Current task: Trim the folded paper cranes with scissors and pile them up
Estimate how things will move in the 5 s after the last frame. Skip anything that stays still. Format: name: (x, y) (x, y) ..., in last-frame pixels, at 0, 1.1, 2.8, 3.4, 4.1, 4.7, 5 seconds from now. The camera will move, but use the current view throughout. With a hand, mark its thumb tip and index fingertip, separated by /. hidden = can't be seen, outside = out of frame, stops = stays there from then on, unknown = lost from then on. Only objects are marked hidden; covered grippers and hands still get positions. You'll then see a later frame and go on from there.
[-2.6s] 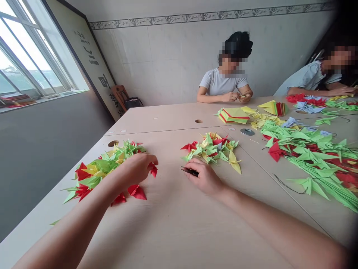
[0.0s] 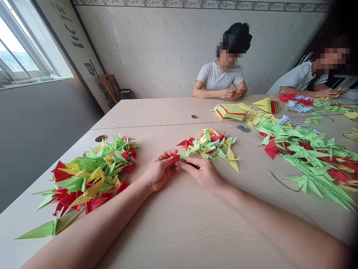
small black scissors: (190, 164) (190, 167) (194, 201) (175, 222) (181, 194) (187, 165) (187, 166)
red paper crane: (175, 158) (175, 157) (174, 158) (189, 168) (189, 168) hidden hidden
right hand: (183, 164)/(178, 160) (182, 168)/(177, 162) (176, 208)/(175, 213) (176, 224)/(165, 226) (177, 197)/(171, 197) (183, 166)/(177, 164) (182, 167)/(176, 162)

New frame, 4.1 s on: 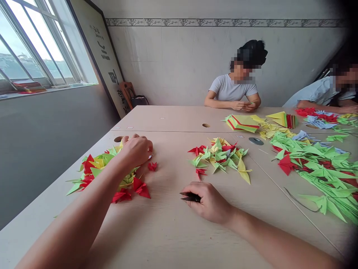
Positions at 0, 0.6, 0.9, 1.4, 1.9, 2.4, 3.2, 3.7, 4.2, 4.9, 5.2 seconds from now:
small black scissors: (191, 197) (199, 170) (199, 171) (200, 172) (203, 170) (207, 172) (208, 172) (204, 171) stops
pale blue paper crane: hidden (188, 161) (188, 162) (188, 163) (192, 170) (196, 169) (196, 167) (190, 162) (190, 163) (190, 165) (189, 160)
right hand: (188, 200)/(182, 198) (195, 170)/(190, 168) (195, 171)/(188, 166) (194, 171)/(187, 166) (197, 167)/(195, 167) (196, 171)/(199, 164) (195, 171)/(199, 172) (197, 171)/(194, 166) (195, 172)/(189, 169) stops

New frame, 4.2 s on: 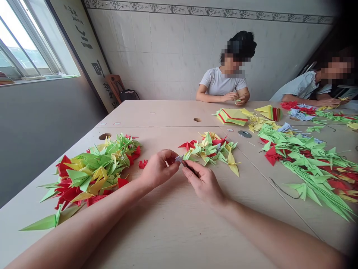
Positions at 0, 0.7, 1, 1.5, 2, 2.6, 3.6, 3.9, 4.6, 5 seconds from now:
small black scissors: (191, 168) (190, 169) (191, 168) (191, 167) (194, 178) (199, 176) (193, 176) (195, 174) stops
red paper crane: (143, 164) (143, 164) (143, 164) (143, 164) (143, 164) (143, 164) (143, 164) (152, 164) (177, 166) (177, 164)
left hand: (179, 163)/(181, 162) (178, 164)/(182, 164) (181, 158)/(179, 161) (179, 156)/(178, 158) (180, 159)/(179, 153) (191, 176)/(191, 166) (149, 159)/(155, 154) (146, 169)/(152, 167) (180, 171)/(183, 162) (184, 167)/(183, 162)
right hand: (184, 168)/(178, 166) (184, 168)/(177, 162) (185, 167)/(179, 163) (186, 167)/(180, 167) (190, 161)/(183, 167) (204, 154)/(184, 170) (183, 180)/(178, 170) (189, 180)/(182, 166) (182, 169)/(184, 172) (183, 169)/(182, 169)

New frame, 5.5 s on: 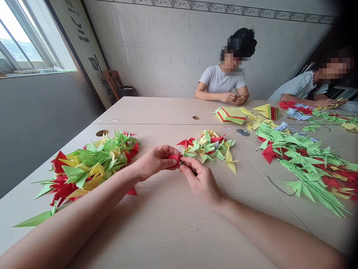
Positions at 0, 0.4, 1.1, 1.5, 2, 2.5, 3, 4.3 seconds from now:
small black scissors: (189, 167) (189, 167) (190, 168) (189, 168) (189, 167) (196, 163) (195, 173) (194, 165)
red paper crane: (174, 160) (175, 160) (176, 159) (175, 159) (171, 163) (184, 163) (184, 162) (180, 156)
left hand: (182, 161)/(180, 156) (181, 161)/(180, 156) (181, 160)/(180, 156) (181, 161)/(182, 156) (180, 157)/(178, 161) (182, 163)/(185, 163) (184, 165)/(186, 163) (182, 160)/(182, 160)
right hand: (183, 166)/(178, 160) (183, 166)/(177, 161) (184, 166)/(178, 161) (184, 167)/(177, 161) (181, 168)/(179, 158) (187, 161)/(186, 166) (186, 159)/(189, 167) (185, 164)/(183, 162)

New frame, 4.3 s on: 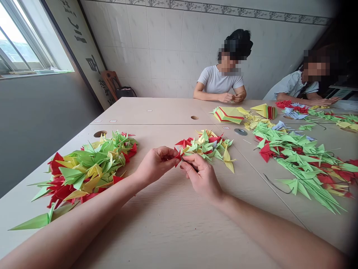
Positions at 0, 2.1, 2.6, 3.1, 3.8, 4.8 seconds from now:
red paper crane: hidden hidden hidden (175, 158) (178, 159) (182, 166)
right hand: (183, 164)/(181, 162) (184, 163)/(182, 163) (183, 165)/(181, 165) (185, 162)/(182, 159) (186, 161)/(184, 163) (188, 163)/(190, 168)

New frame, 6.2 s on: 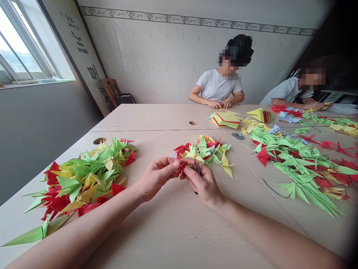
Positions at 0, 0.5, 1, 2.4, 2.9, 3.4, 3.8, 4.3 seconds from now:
small black scissors: (196, 170) (196, 169) (195, 170) (190, 171) (190, 171) (192, 172) (189, 173) (193, 174)
red paper crane: (182, 169) (181, 167) (180, 163) (177, 166) (177, 166) (178, 167) (175, 172) hidden
left hand: (180, 163)/(185, 168) (182, 169)/(185, 167) (181, 167)/(180, 165) (179, 170)/(179, 168) (179, 170)/(178, 169) (182, 171)/(179, 167) (181, 177)/(182, 163) (130, 160)/(134, 162)
right hand: (185, 167)/(178, 161) (184, 166)/(177, 163) (182, 168)/(181, 169) (183, 169)/(179, 167) (182, 170)/(179, 170) stops

